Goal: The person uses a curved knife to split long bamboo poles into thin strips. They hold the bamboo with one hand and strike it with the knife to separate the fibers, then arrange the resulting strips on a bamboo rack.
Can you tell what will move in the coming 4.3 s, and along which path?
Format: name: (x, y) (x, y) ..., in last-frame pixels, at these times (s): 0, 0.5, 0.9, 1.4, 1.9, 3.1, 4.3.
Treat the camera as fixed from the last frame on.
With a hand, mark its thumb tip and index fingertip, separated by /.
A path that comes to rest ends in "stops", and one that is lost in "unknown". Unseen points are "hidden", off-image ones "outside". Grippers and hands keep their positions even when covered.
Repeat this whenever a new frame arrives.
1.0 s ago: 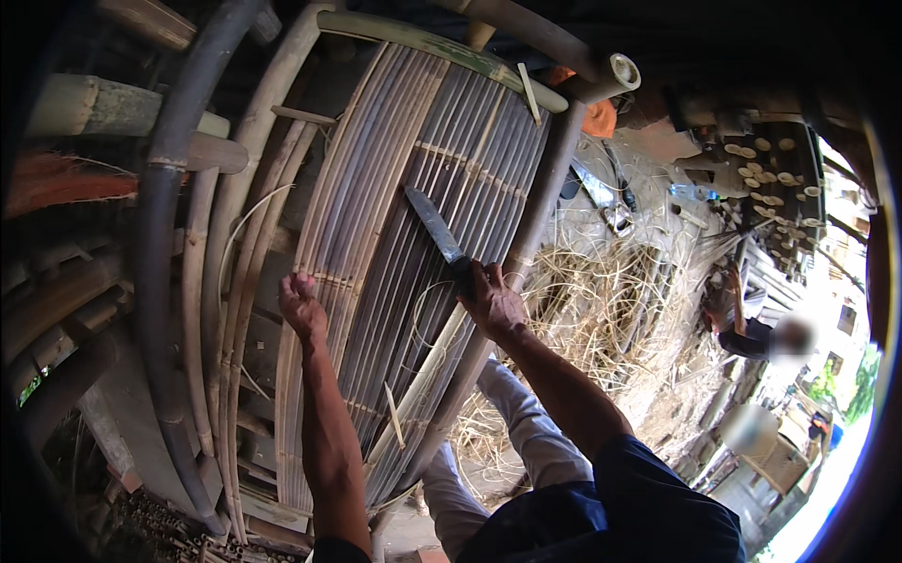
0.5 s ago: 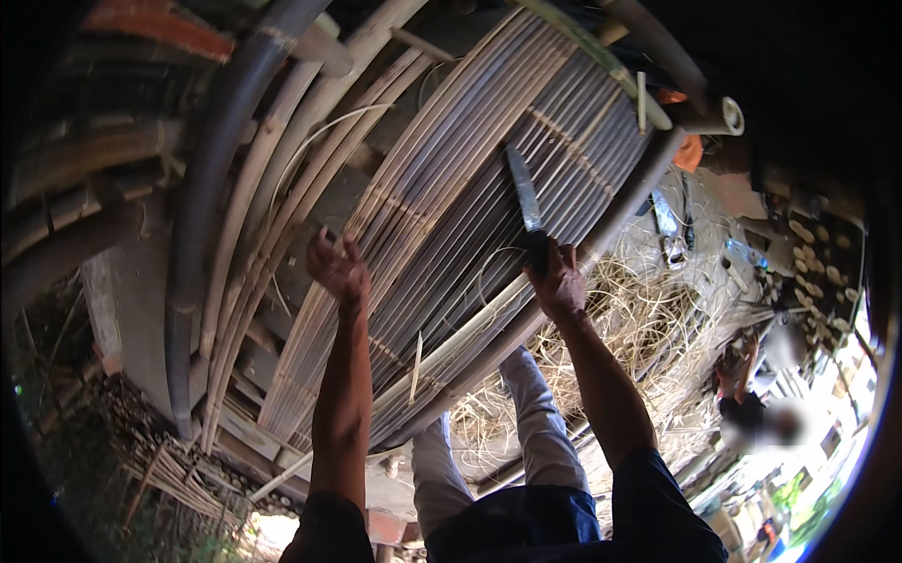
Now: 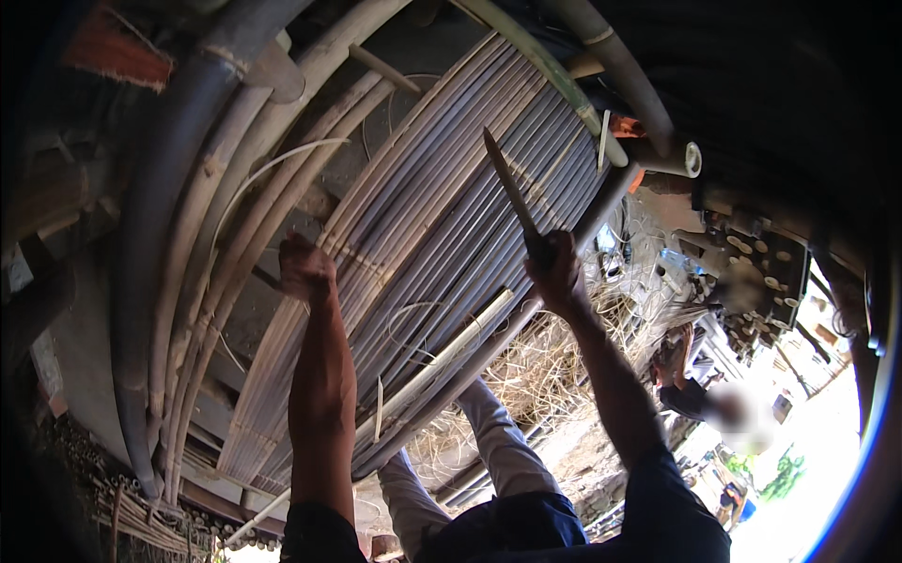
black-handled knife: (523, 211) (510, 67) (470, 181) (476, 202) (476, 202) (488, 184) outside
short pale bamboo stick: (603, 139) (603, 139) (603, 139) (592, 167) (520, 243) hidden hidden
long pale bamboo strip: (396, 401) (396, 401) (396, 401) (396, 401) (396, 401) (396, 401) outside
left hand: (294, 233)/(301, 250) (310, 235)/(312, 246) (287, 242)/(274, 243) (332, 419)/(315, 411) (357, 407)/(343, 394) (331, 491)/(322, 487) outside
right hand: (526, 251)/(543, 235) (519, 85)/(525, 81) (491, 221)/(513, 197) (572, 215)/(580, 194) (514, 459)/(518, 450) (518, 189)/(524, 184) (442, 559)/(442, 544)

